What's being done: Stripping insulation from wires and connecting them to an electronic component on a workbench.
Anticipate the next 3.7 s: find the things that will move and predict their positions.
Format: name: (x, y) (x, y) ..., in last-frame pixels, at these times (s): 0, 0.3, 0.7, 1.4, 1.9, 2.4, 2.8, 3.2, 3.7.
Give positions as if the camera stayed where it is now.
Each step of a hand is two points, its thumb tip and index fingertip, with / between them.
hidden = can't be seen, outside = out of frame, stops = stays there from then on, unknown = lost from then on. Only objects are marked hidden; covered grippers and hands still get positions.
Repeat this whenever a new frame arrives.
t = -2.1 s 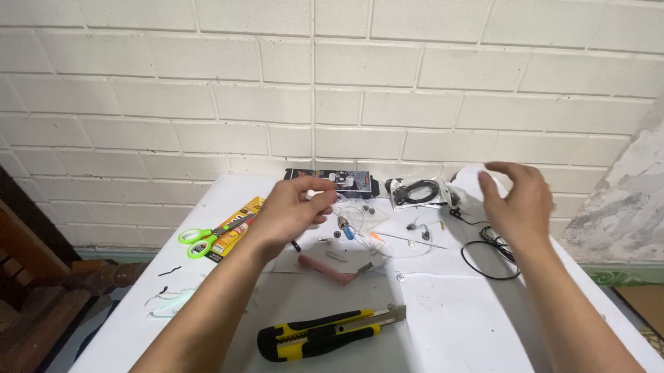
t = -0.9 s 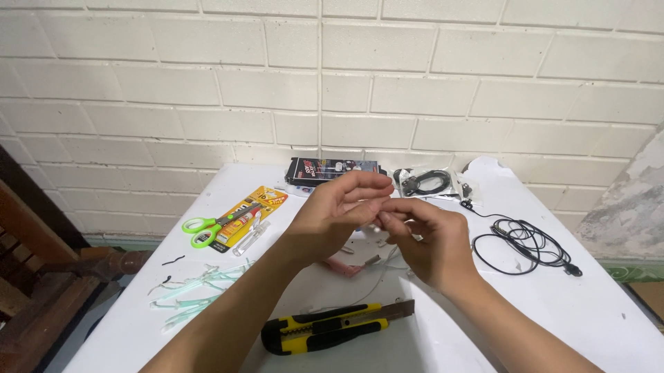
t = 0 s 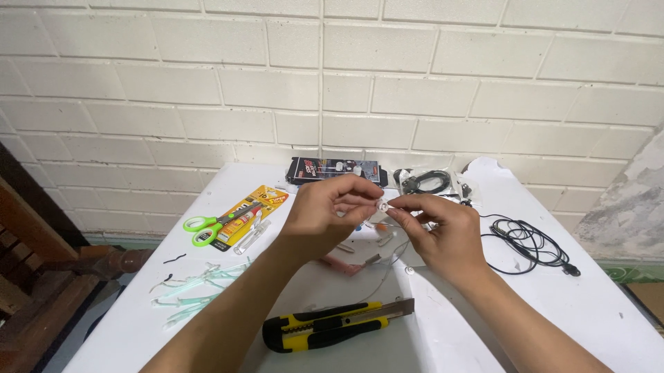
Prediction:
left hand: (371, 212)/(378, 193) (374, 218)/(381, 197) (370, 204)/(376, 190) (370, 210)/(378, 194) (369, 211)/(377, 196) (371, 210)/(378, 199) (370, 213)/(377, 204) (365, 212)/(378, 206) (371, 219)/(386, 218)
right hand: (394, 212)/(392, 202) (392, 214)/(390, 206) (393, 212)/(391, 204) (391, 214)/(389, 210) (390, 215)/(388, 211) (385, 225)/(383, 212) (389, 219)/(384, 213) (388, 222)/(383, 217) (384, 229)/(380, 231)

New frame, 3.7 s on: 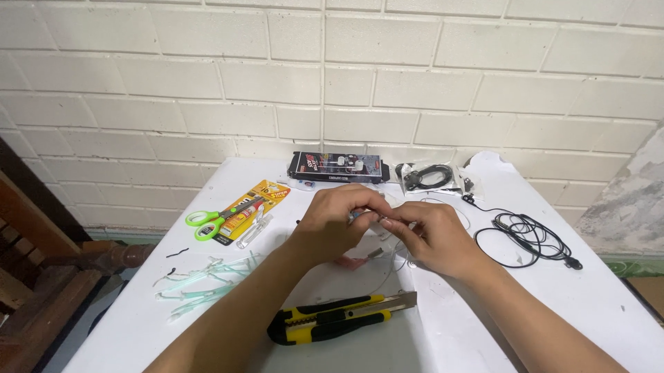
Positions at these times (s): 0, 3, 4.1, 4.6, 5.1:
white earbud: hidden hidden (336, 192) (336, 191) (352, 203)
left hand: (374, 214)/(389, 212) (338, 182)/(337, 186) (339, 197)/(345, 191) (340, 196)/(344, 191) (348, 204)/(357, 198)
right hand: (386, 223)/(382, 225) outside unknown

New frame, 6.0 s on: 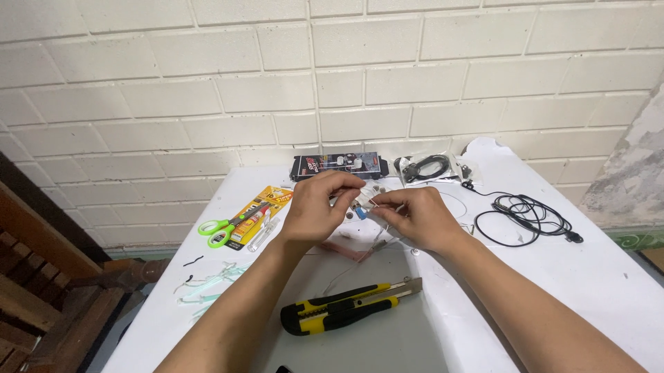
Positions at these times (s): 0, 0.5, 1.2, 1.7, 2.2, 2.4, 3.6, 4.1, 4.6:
white earbud: (364, 200) (366, 197) (383, 201) (378, 201) (383, 196) (382, 203) (372, 204) (366, 208) (370, 228)
green cotton swab: hidden hidden hidden (273, 269) (273, 269) (281, 267) hidden hidden (352, 232)
left hand: (356, 191)/(364, 183) (360, 197)/(367, 185) (367, 207)/(374, 201) (286, 231)/(284, 221) (269, 268)/(282, 249) (277, 265)/(284, 253) (313, 254)/(332, 242) (308, 255)/(331, 248) (312, 254)/(336, 251)
right hand: (376, 212)/(373, 202) (376, 209)/(375, 206) (369, 217)/(364, 193) (373, 203)/(364, 202) (378, 200)/(371, 181) (373, 206)/(368, 198) (367, 208)/(358, 192) (362, 219)/(356, 200) (361, 246)/(363, 226)

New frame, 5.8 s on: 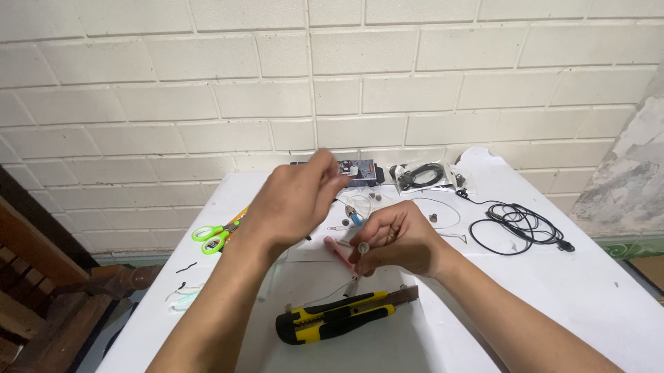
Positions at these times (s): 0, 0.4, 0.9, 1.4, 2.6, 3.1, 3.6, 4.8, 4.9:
white earbud: (363, 248) (370, 226) (375, 215) (381, 205) (381, 193) (382, 193) (386, 189) (370, 193) (368, 197)
green cotton swab: (348, 176) (357, 191) (356, 203) (354, 197) (353, 192) (350, 187) (374, 198) (350, 191) (347, 194)
left hand: (333, 182)/(328, 186) (369, 195)/(359, 186) (378, 203)/(369, 206) (371, 199)/(359, 193) (371, 191)/(359, 191) (367, 184)/(355, 185) (374, 196)/(371, 207) (359, 197)/(366, 186) (359, 202)/(364, 193)
right hand: (355, 272)/(356, 249) (360, 243)/(365, 225) (362, 226)/(370, 210) (370, 216)/(376, 200) (375, 201)/(386, 193) (377, 201)/(384, 190) (382, 198)/(390, 190) (371, 203)/(372, 188) (368, 206)/(370, 191)

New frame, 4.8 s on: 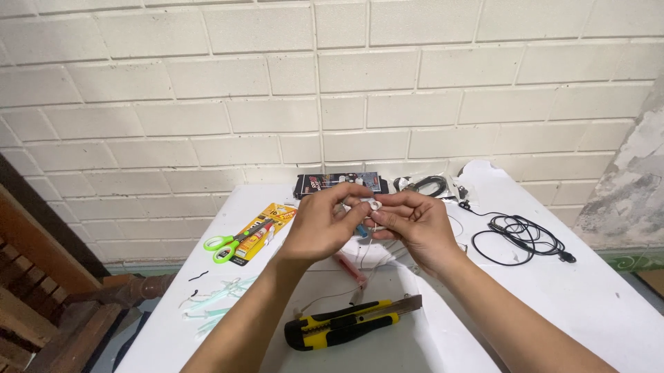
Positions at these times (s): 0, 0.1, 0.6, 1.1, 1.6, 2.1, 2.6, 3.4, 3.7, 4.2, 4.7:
white earbud: (373, 204) (372, 208) (369, 226) (369, 230) (369, 220) (382, 206) (380, 211) (405, 246) (402, 236) (396, 230) (396, 229)
green cotton swab: (355, 202) (352, 205) (348, 219) (345, 223) (347, 218) (350, 212) (353, 206) (372, 224) (369, 220) (365, 219) (364, 218)
left hand: (364, 207)/(370, 197) (363, 213)/(369, 204) (360, 226)/(365, 220) (364, 230)/(363, 225) (358, 221)/(362, 213) (359, 211)/(371, 193) (362, 207)/(365, 199) (385, 234)/(390, 221) (381, 229)/(385, 217) (378, 225)/(383, 220) (381, 225)/(387, 215)
right hand: (374, 214)/(376, 199) (372, 216)/(374, 202) (369, 234)/(367, 221) (370, 238)/(367, 226) (373, 228)/(371, 212) (384, 211)/(385, 202) (388, 211)/(385, 205) (410, 249)/(407, 240) (406, 239)/(405, 231) (404, 232)/(405, 226) (403, 232)/(402, 225)

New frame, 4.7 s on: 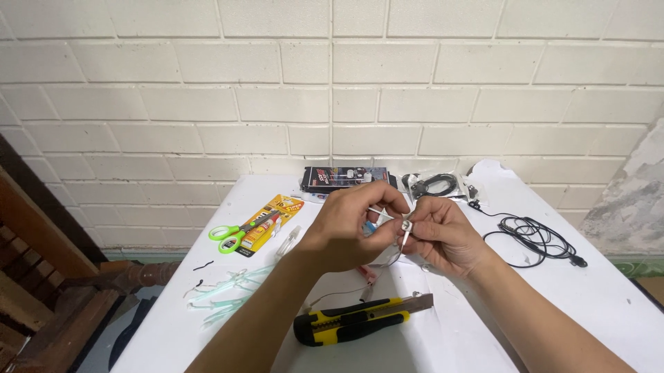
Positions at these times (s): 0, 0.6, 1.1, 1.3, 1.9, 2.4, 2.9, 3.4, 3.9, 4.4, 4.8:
white earbud: (407, 227) (412, 229) (414, 230) (412, 226) (406, 213) (400, 216) (394, 213) (408, 198) (420, 216) (420, 232) (417, 229)
green cotton swab: (381, 213) (380, 213) (380, 212) (378, 214) (379, 219) (379, 220) (378, 210) (377, 198) (376, 186) (392, 187) (393, 200)
left hand: (398, 222)/(405, 212) (402, 225)/(407, 204) (399, 223)/(399, 194) (398, 226)/(394, 194) (387, 213)/(395, 206) (387, 222)/(394, 203) (377, 209)/(395, 209) (383, 202)/(396, 210) (379, 180)/(384, 175) (386, 184)/(405, 180) (376, 182)/(378, 176)
right hand: (414, 229)/(413, 222) (417, 231)/(406, 213) (420, 234)/(410, 208) (416, 235)/(411, 205) (412, 225)/(413, 190) (405, 228)/(406, 189) (399, 219)/(408, 191) (410, 204)/(424, 188) (429, 218)/(426, 185) (422, 240)/(416, 196) (423, 237)/(412, 187)

